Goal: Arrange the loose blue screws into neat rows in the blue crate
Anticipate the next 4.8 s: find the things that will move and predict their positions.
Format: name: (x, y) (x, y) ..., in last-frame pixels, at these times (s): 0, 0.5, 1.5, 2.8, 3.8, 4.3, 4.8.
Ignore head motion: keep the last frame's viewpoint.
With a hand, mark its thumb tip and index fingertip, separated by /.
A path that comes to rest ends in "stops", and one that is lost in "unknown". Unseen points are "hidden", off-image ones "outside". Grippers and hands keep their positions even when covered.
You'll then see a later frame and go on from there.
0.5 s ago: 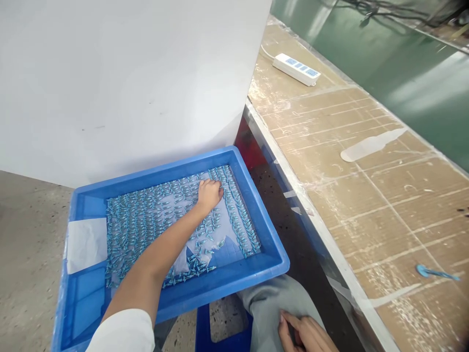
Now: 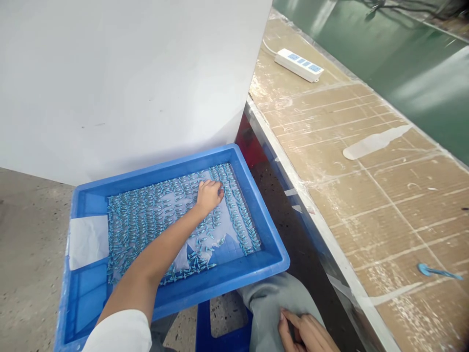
left hand: (220, 190)/(222, 189) (221, 188)/(223, 188) (223, 193)/(225, 190) (209, 191)/(211, 186) (217, 189)/(213, 185) (213, 209)/(215, 209) (216, 210)/(217, 205)

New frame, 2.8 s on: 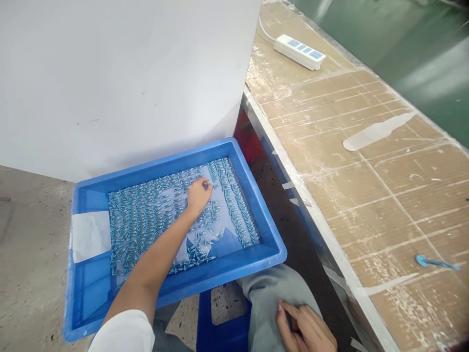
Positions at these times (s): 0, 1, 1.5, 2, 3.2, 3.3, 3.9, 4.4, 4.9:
small blue screw: hidden hidden (213, 203) (215, 201) (214, 186) stops
left hand: (208, 186)/(210, 181) (216, 184)/(211, 180) (212, 204)/(214, 203) (215, 204)/(216, 200) (216, 188)/(210, 179) (216, 189)/(210, 179) (217, 187)/(210, 178) (215, 192)/(213, 188) (216, 188)/(215, 186)

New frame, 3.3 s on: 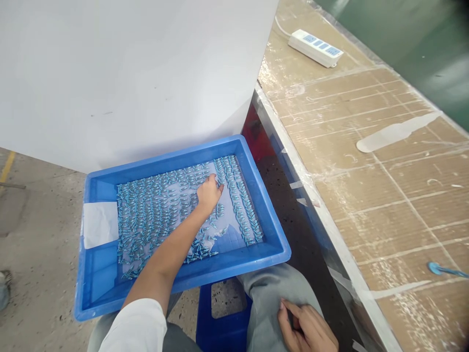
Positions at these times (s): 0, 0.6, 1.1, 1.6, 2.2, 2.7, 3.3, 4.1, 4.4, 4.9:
small blue screw: hidden hidden hidden hidden hidden (219, 203) (220, 188) hidden hidden hidden
small blue screw: hidden hidden hidden hidden hidden hidden hidden hidden (218, 206) (221, 195)
left hand: (221, 185)/(215, 176) (223, 184)/(216, 174) (220, 189)/(218, 184) (222, 185)/(221, 183) (216, 193)/(216, 190) (218, 205)/(219, 203) (221, 190)/(218, 188) (219, 200)/(221, 198) (218, 211)/(219, 208) (222, 198)/(221, 196)

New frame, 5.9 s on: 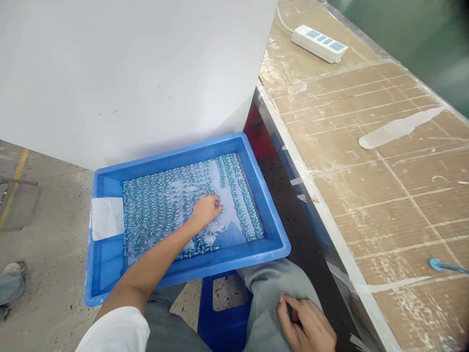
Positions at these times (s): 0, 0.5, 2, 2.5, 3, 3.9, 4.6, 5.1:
small blue screw: (218, 203) (223, 202) (223, 190) hidden hidden hidden hidden hidden
small blue screw: hidden hidden hidden hidden (216, 214) (222, 203) (227, 197) (224, 195)
left hand: (219, 205)/(220, 203) (223, 204)/(223, 204) (224, 192)/(224, 190) (219, 213)/(221, 211) (216, 217)/(219, 212) (222, 206)/(224, 204) (226, 199)/(228, 195) (224, 195)/(226, 197)

